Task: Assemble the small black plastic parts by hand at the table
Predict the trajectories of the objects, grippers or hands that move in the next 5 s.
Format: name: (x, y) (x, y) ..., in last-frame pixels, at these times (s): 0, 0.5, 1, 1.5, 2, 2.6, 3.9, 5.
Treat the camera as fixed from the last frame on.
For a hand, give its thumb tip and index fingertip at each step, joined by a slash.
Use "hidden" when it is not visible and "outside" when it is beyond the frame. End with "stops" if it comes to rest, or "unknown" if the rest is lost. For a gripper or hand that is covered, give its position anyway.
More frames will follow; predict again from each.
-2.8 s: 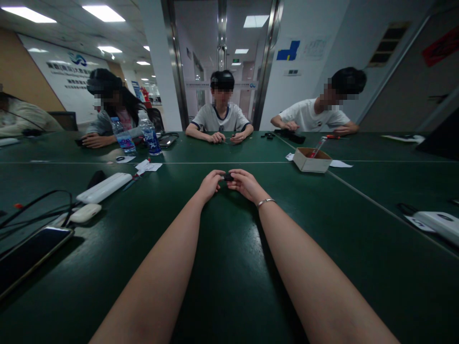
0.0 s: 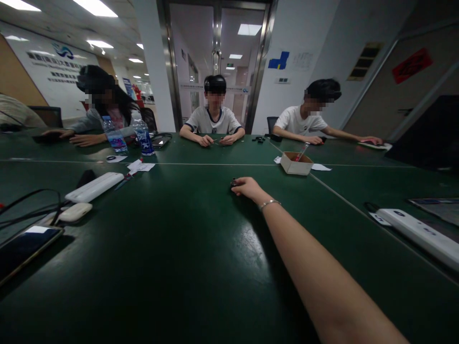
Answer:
small black plastic part with metal clip: (235, 184) (225, 180) (220, 179) stops
right hand: (232, 192)/(232, 187) (221, 184)/(225, 182) (221, 185)/(222, 180) (224, 182)/(222, 176) stops

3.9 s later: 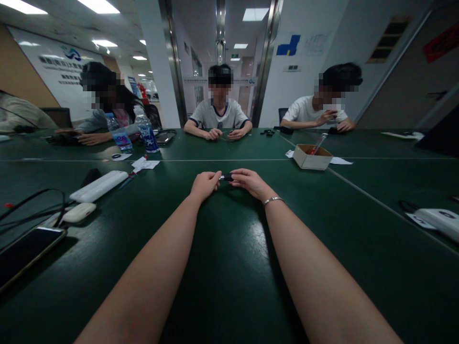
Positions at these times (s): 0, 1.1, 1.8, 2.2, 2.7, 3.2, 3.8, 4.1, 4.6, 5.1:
left hand: (221, 171)/(218, 185) (221, 174)/(221, 175) stops

